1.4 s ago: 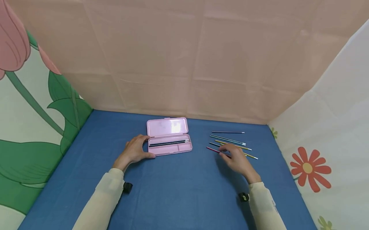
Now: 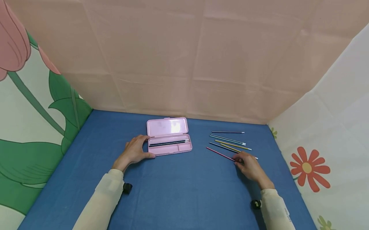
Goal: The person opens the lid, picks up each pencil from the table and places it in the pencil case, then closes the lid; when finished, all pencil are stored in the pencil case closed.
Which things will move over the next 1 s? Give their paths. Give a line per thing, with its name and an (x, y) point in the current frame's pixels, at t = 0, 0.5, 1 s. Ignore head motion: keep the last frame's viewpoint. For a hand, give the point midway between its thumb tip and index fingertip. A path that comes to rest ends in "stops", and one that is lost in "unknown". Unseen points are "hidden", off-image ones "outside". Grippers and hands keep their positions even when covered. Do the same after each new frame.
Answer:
red pencil: (225, 155) (224, 156) (217, 151)
right hand: (232, 161) (231, 161) (224, 155)

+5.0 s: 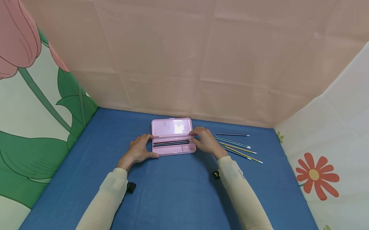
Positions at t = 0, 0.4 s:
right hand: (188, 137) (199, 143)

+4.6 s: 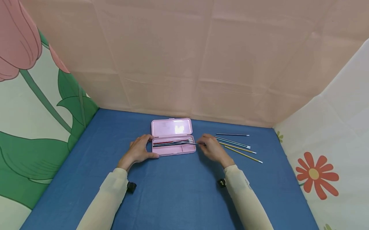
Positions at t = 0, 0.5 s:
dark blue pencil: (188, 143) (177, 141)
right hand: (195, 144) (185, 140)

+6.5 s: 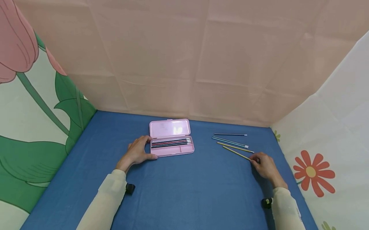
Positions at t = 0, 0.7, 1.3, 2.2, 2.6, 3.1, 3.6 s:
yellow pencil: (241, 155) (229, 152) (207, 148) (177, 144) (172, 144) stops
right hand: (248, 161) (237, 155) (214, 150) (187, 143) (181, 143) stops

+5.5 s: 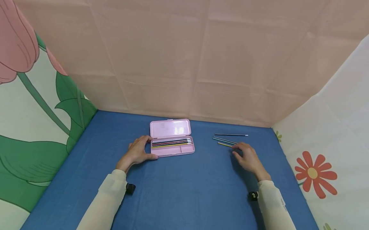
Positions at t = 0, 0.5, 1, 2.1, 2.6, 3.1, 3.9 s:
yellow pencil: (229, 146) (229, 146) (236, 148) (234, 150) (223, 148) (207, 145) (180, 142)
right hand: (230, 150) (242, 151) (242, 152) (240, 153) (229, 151) (213, 147) (191, 142)

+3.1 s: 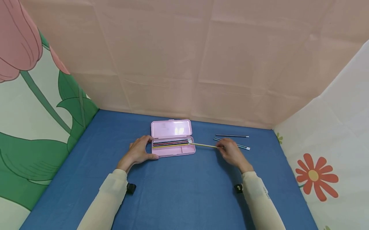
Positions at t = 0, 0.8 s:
yellow pencil: (208, 146) (181, 142)
right hand: (214, 147) (191, 142)

